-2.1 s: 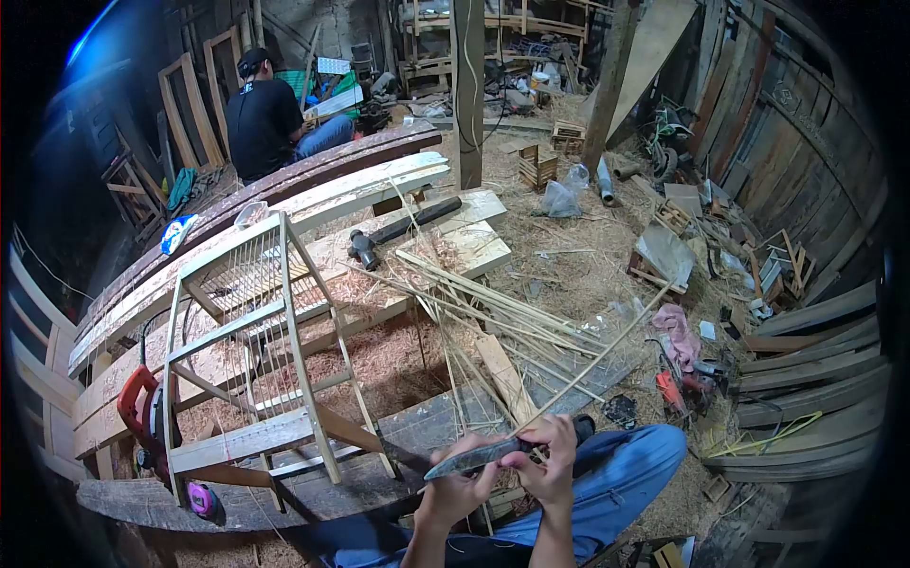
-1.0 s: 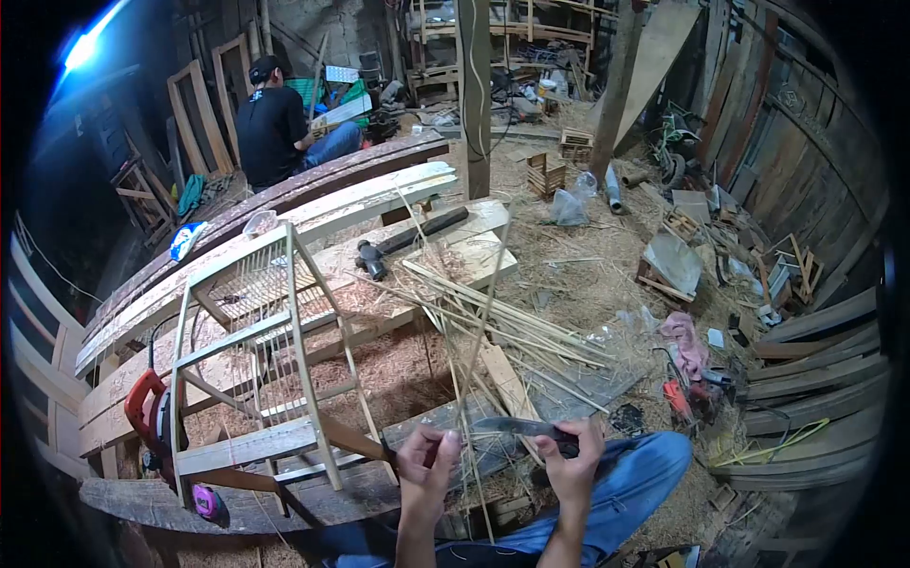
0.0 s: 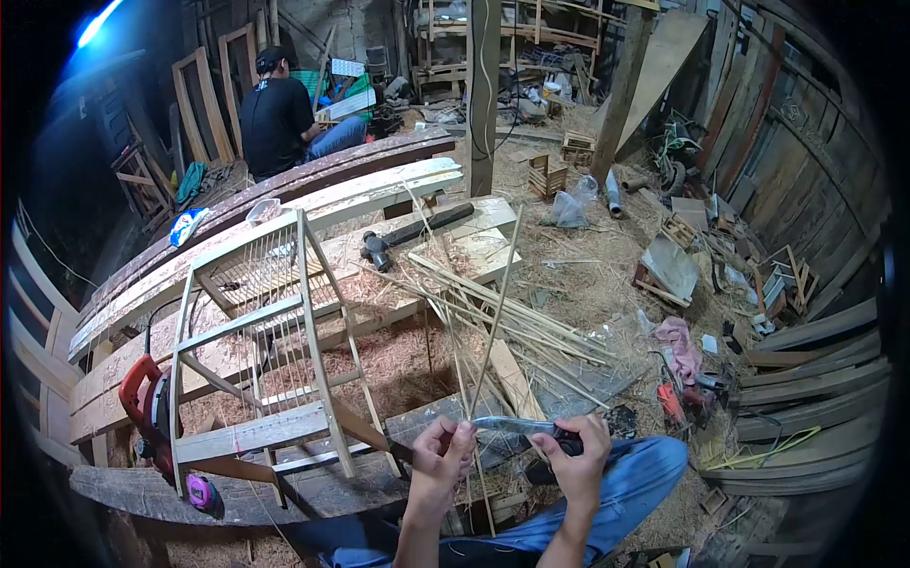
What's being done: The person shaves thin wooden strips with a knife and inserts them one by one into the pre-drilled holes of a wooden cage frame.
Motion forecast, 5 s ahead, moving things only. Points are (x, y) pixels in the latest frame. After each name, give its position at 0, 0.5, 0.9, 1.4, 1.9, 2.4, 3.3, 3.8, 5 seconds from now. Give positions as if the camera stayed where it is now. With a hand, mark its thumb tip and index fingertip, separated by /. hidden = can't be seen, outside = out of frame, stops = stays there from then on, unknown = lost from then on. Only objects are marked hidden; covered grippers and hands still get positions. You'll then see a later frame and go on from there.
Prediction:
knife with black handle: (526, 427) (515, 428) (497, 432) (502, 435) (549, 415) (521, 421) (508, 431) (504, 434) (541, 413)
thin wooden strip: (496, 324) (497, 331) (570, 360) (586, 370) (559, 376) (526, 349) (559, 369) (561, 362) (506, 378)
left hand: (466, 417)/(466, 434) (463, 415)/(465, 437) (504, 440)/(501, 448) (506, 443)/(499, 442) (503, 437)/(501, 436) (490, 434)/(492, 429) (503, 442)/(508, 439) (503, 443)/(503, 437) (480, 432)/(484, 416)
right hand: (531, 434)/(560, 424) (515, 435)/(542, 425) (508, 439)/(530, 426) (512, 440)/(535, 427) (560, 417)/(580, 413) (530, 429)/(556, 417) (518, 440)/(546, 426) (521, 437)/(539, 424) (554, 421)/(570, 414)

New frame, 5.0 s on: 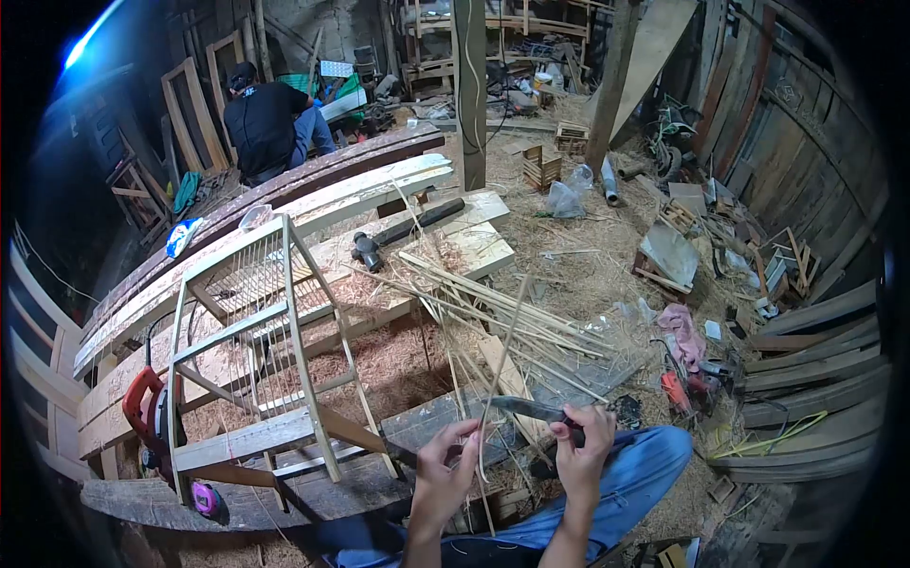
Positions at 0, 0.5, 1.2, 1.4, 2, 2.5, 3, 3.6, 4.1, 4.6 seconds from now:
knife with black handle: (535, 410) (518, 420) (499, 422) (485, 427) (494, 429) (537, 413) (490, 424) (482, 435) (481, 434) (612, 388)
thin wooden strip: (498, 376) (478, 375) (466, 416) (517, 398) (521, 411) (523, 422) (490, 409) (481, 429) (500, 425) (450, 416)
left hand: (473, 431)/(477, 415) (457, 433)/(457, 409) (460, 428)/(472, 432) (485, 438)/(493, 447) (490, 445)/(489, 433) (491, 447)/(492, 431) (484, 437)/(491, 431) (476, 443)/(483, 444) (481, 444)/(485, 443) (437, 443)/(438, 428)
right hand: (549, 418)/(566, 410) (529, 428)/(548, 418) (514, 432)/(532, 420) (501, 435)/(518, 421) (510, 432)/(528, 419) (547, 419)/(565, 411) (508, 433)/(526, 418) (502, 442)/(515, 426) (500, 438)/(516, 423) (614, 401)/(618, 403)

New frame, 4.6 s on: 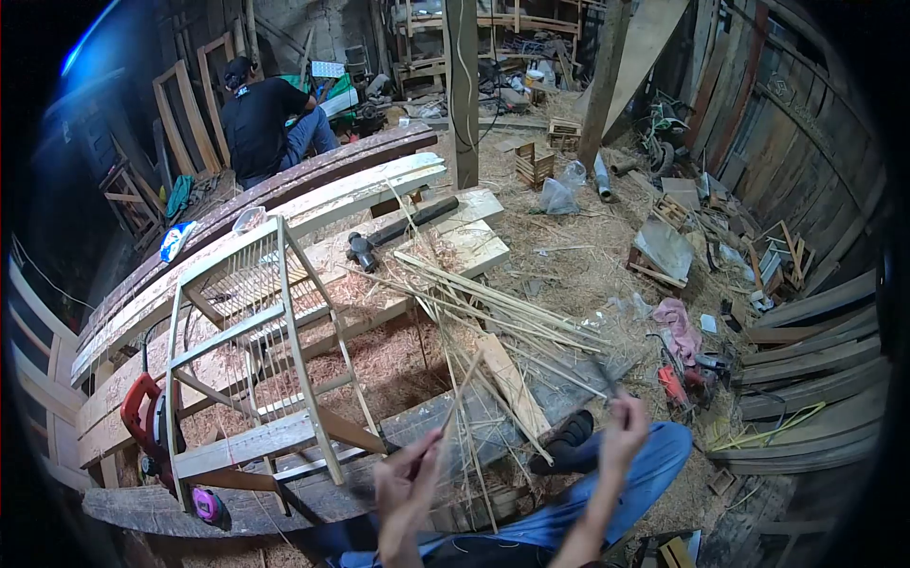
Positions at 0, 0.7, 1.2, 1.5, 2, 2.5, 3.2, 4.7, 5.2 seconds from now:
knife with black handle: (610, 383) (521, 415) (536, 412) (518, 414) (516, 415) (506, 421) (508, 427) (545, 408) (550, 409)
thin wooden strip: (449, 415) (469, 412) (462, 412) (482, 419) (505, 429) (503, 431) (503, 440) (493, 431) (486, 431)
left hand: (438, 442)/(438, 427) (463, 429)/(468, 411) (459, 428)/(460, 411) (474, 429)/(475, 415) (500, 437)/(498, 424) (500, 432)/(504, 430) (500, 439)/(498, 433) (494, 430)/(493, 423) (484, 431)/(484, 424)
right hand: (613, 396)/(616, 398) (534, 424)/(551, 414) (547, 422)/(567, 413) (532, 425)/(550, 413) (529, 426)/(548, 411) (520, 432)/(539, 418) (522, 431)/(543, 421) (553, 415)/(569, 403) (562, 417)/(578, 406)

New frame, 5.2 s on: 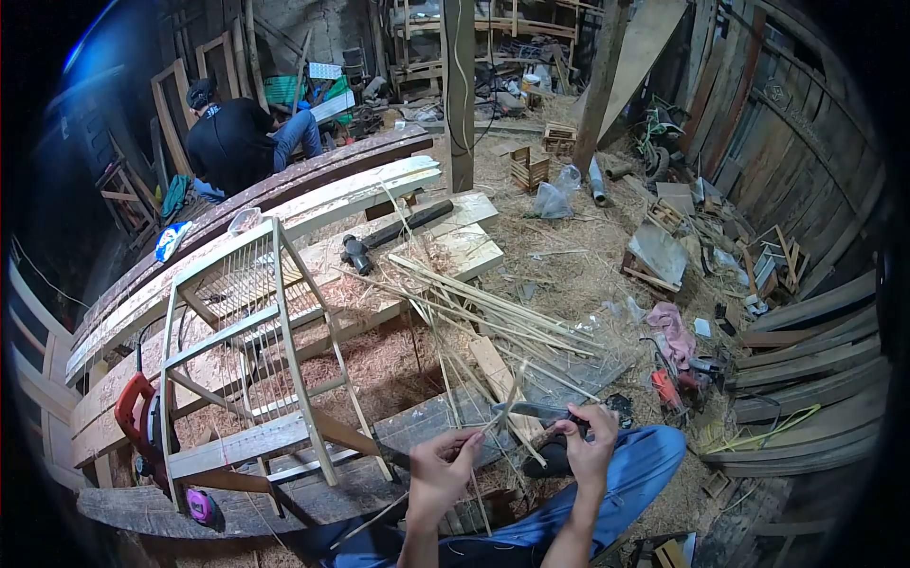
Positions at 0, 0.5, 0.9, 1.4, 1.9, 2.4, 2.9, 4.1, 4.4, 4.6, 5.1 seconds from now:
knife with black handle: (543, 412) (558, 414) (531, 421) (504, 419) (511, 420) (583, 398) (517, 410) (541, 387) (576, 383) (592, 382) (596, 387)
thin wooden strip: (479, 433) (452, 420) (468, 428) (498, 449) (490, 448) (454, 447) (456, 431) (504, 438) (517, 440) (531, 432) (539, 417)
left hand: (478, 434)/(478, 426) (450, 424)/(448, 422) (466, 427)/(467, 430) (497, 439)/(496, 440) (489, 448)/(487, 446) (468, 437)/(467, 442) (464, 433)/(464, 427) (503, 445)/(465, 400) (513, 449)/(498, 424) (511, 454)/(516, 445) (513, 455)/(520, 447)
right hand: (555, 420)/(571, 409) (568, 424)/(584, 413) (548, 430)/(563, 417) (519, 432)/(536, 417) (527, 429)/(543, 413) (590, 411)/(603, 406) (534, 418)/(547, 400) (517, 425)/(565, 384) (528, 423)/(572, 384) (540, 416)/(583, 383) (541, 417)/(578, 383)

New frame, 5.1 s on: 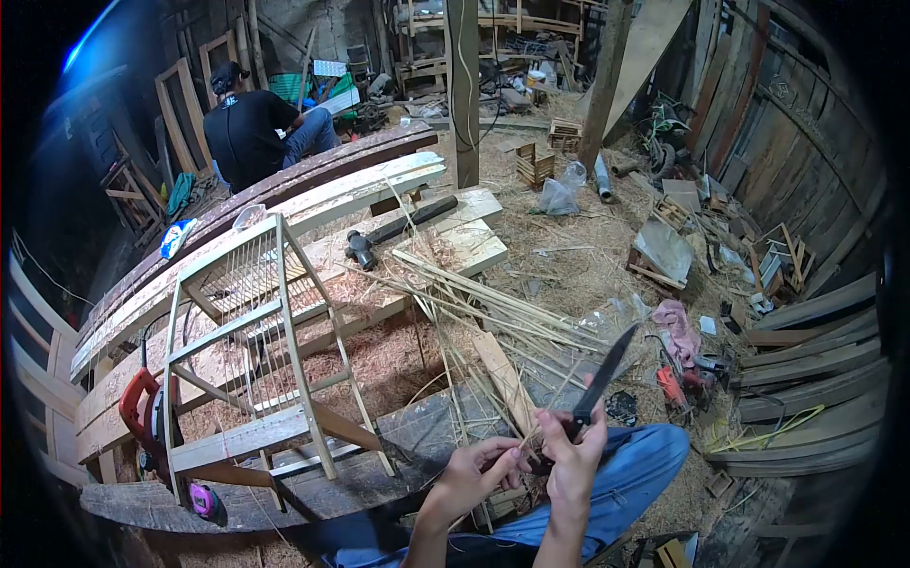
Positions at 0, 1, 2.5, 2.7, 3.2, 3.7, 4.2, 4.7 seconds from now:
knife with black handle: (599, 383) (596, 389) (504, 417) (491, 427) (485, 442) (480, 446) (490, 451) (519, 438)
thin wooden strip: (542, 413) (553, 396) (545, 329) (541, 335) (546, 343) (568, 350) (590, 363) (589, 353)
left hand: (515, 451)/(522, 443) (511, 449)/(514, 442) (495, 436)/(502, 422) (488, 435)/(491, 431) (488, 442)/(494, 423) (490, 443)/(497, 426) (497, 453)/(497, 438) (499, 447)/(498, 442)
right hand: (543, 413)/(581, 380) (536, 419)/(572, 387) (513, 425)/(522, 415) (500, 432)/(517, 420) (490, 449)/(514, 429) (488, 452)/(515, 426) (500, 453)/(519, 427) (528, 438)/(553, 416)

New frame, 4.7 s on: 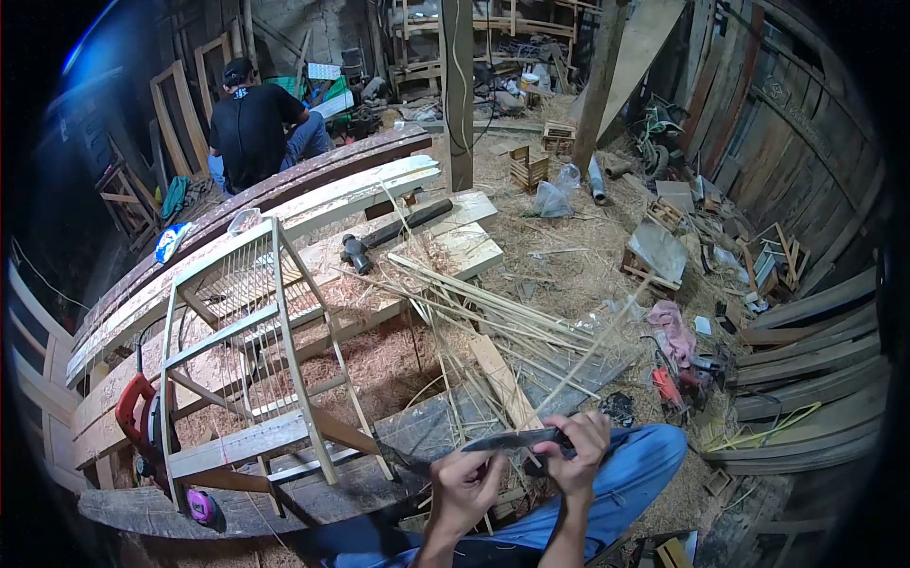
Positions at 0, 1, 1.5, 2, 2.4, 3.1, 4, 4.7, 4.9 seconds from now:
knife with black handle: (518, 440) (473, 446) (475, 439) (500, 430) (517, 425) (513, 423) (491, 433) (475, 438) (481, 438)
thin wooden strip: (586, 355) (535, 346) (547, 353) (552, 383) (555, 388) (533, 382) (512, 369) (532, 380) (529, 394)
left hand: (498, 449)/(497, 444) (478, 438)/(479, 431) (478, 446)/(480, 448) (487, 442)/(484, 438) (489, 443)/(484, 444) (485, 443)/(485, 431) (473, 439)/(493, 444) (480, 446)/(482, 454) (480, 444)/(479, 441)
right hand: (527, 440)/(551, 418) (482, 452)/(497, 430) (487, 443)/(504, 422) (505, 437)/(531, 416) (524, 431)/(549, 409) (523, 430)/(547, 413) (501, 441)/(521, 419) (488, 446)/(505, 423) (492, 445)/(511, 422)

